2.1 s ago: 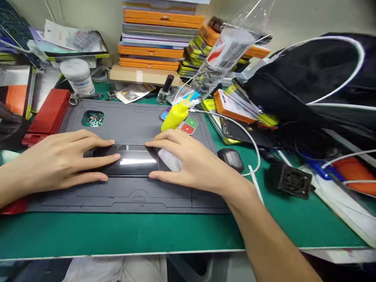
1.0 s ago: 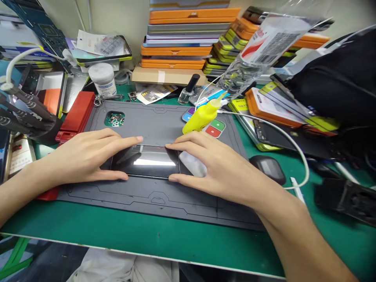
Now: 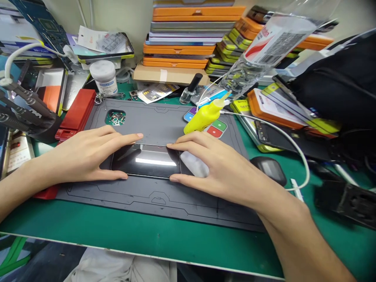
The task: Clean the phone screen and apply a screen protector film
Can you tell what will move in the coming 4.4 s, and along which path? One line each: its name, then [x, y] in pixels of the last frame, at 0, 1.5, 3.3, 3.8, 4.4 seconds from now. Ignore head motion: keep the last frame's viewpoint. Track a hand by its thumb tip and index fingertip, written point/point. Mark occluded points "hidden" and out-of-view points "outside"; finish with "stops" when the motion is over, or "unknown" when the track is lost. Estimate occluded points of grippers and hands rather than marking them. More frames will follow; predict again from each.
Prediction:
white cleaning cloth: [194, 164] [194, 164] [199, 157] [197, 157] [171, 165]
left hand: [126, 173]/[140, 137] [113, 133]/[127, 125] unknown
right hand: [167, 175]/[166, 150] [152, 157]/[151, 147] [195, 153]/[179, 142] [192, 154]/[196, 157] [177, 163]/[171, 168]

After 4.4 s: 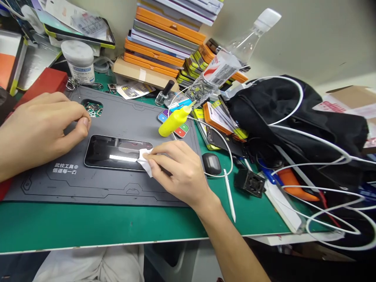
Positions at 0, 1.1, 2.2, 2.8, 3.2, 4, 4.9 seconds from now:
white cleaning cloth: [146, 160] [145, 158] [144, 156] [146, 155] [134, 148] [149, 156] [151, 164]
right hand: [151, 157]/[146, 162] [149, 158]/[141, 161] [146, 157]/[142, 156] [149, 157]/[142, 153] [135, 151]/[131, 150] [154, 156]/[145, 154] [157, 164]/[148, 162]

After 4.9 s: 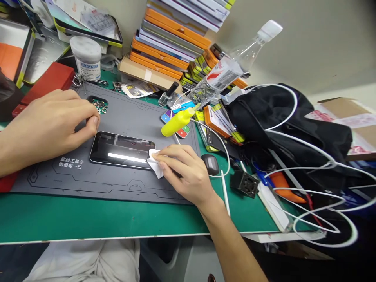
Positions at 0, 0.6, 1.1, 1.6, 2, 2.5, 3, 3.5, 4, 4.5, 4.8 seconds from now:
white cleaning cloth: [154, 161] [151, 161] [152, 167] [145, 166] [134, 161] [135, 163] [139, 166] [142, 166] [147, 155] [139, 143] [168, 154]
left hand: [98, 119]/[87, 129] [97, 119]/[88, 130] [97, 119]/[89, 130] [97, 119]/[88, 129] [98, 119]/[88, 129] [97, 119]/[88, 130] [98, 120]/[89, 129] [101, 127]/[98, 130] [101, 126]/[103, 128] [108, 157]/[114, 144] [103, 158]/[110, 150]
right hand: [160, 161]/[151, 159] [160, 164]/[151, 162] [160, 167]/[151, 169] [146, 173]/[144, 168] [140, 165]/[133, 164] [142, 167]/[134, 165] [148, 168]/[137, 169] [152, 169]/[140, 168] [156, 162]/[145, 155] [146, 147]/[140, 147] [169, 140]/[177, 158]

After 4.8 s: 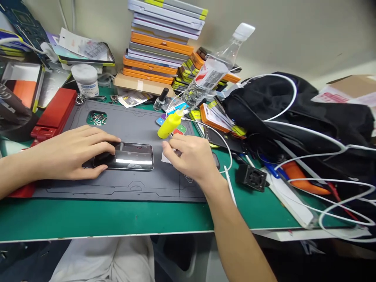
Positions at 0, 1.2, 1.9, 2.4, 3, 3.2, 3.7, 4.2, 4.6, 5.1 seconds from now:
clear screen protector: [126, 156] [130, 156] [129, 155] [127, 155] [128, 155] [129, 155] [129, 152] [126, 146] [103, 114] [97, 112]
white cleaning cloth: [166, 156] [176, 160] stops
left hand: [107, 164]/[113, 157] [106, 160]/[117, 153] [104, 161]/[116, 154] [100, 161]/[118, 154] [103, 159]/[117, 153] [103, 159]/[116, 153] [103, 158]/[116, 152] [110, 148]/[112, 136] [99, 122]/[90, 98] [97, 121]/[85, 85]
right hand: [164, 142]/[174, 159] [145, 161]/[144, 150] [141, 169]/[144, 150] [141, 169]/[144, 150] [143, 166]/[144, 151] [143, 165]/[144, 150] [147, 158]/[144, 149] [155, 148]/[149, 142] [170, 130]/[192, 102] [167, 136]/[174, 119]

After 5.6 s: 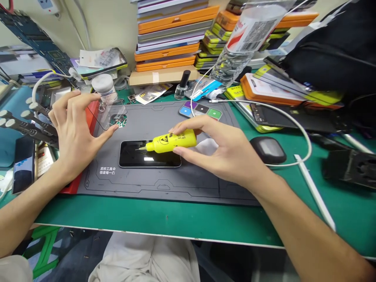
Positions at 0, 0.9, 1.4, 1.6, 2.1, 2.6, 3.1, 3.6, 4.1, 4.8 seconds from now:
white cleaning cloth: [206, 147] [206, 147] [206, 147] [206, 147] [206, 147] [206, 147] [206, 147] [206, 147] [206, 147] [176, 142]
yellow squeeze bottle: [173, 141] [198, 133] [210, 127] [191, 128] [168, 143] [192, 108] [198, 108] [200, 115] [193, 116] [193, 116]
left hand: [116, 124]/[100, 96] [118, 124]/[101, 93] [116, 126]/[101, 92] [116, 126]/[101, 93] [115, 127]/[103, 95] [114, 127]/[95, 94] [119, 129]/[102, 94] [129, 149]/[132, 130] [133, 168]/[137, 134] [133, 173]/[139, 135]
right hand: [175, 149]/[173, 136] [197, 138]/[192, 131] [208, 132]/[202, 120] [192, 133]/[188, 121] [171, 149]/[164, 140] [193, 123]/[189, 100] [192, 113]/[195, 90] [188, 128]/[200, 101] [215, 122]/[218, 102] [180, 140]/[179, 144]

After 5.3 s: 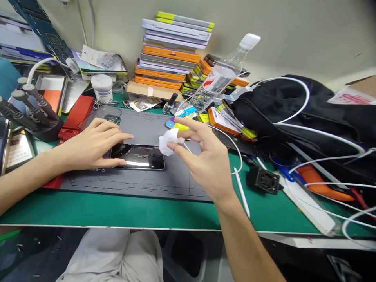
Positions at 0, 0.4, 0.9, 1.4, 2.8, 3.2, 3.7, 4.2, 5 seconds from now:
white cleaning cloth: [169, 142] [152, 154] [153, 156] [155, 151] [139, 147] [130, 144] [111, 148] [106, 162] [131, 164]
left hand: [126, 161]/[131, 138] [126, 162]/[132, 139] [126, 159]/[132, 140] [124, 150]/[132, 140] [105, 120]/[116, 120] [104, 120]/[115, 120] [99, 114]/[108, 113] [98, 116]/[106, 112] [103, 120]/[110, 119]
right hand: [170, 142]/[172, 121] [151, 167]/[149, 144] [149, 177]/[150, 155] [146, 178]/[153, 152] [121, 182]/[135, 148] [110, 183]/[125, 149] [96, 185]/[110, 148] [85, 195]/[107, 153] [117, 193]/[130, 158]

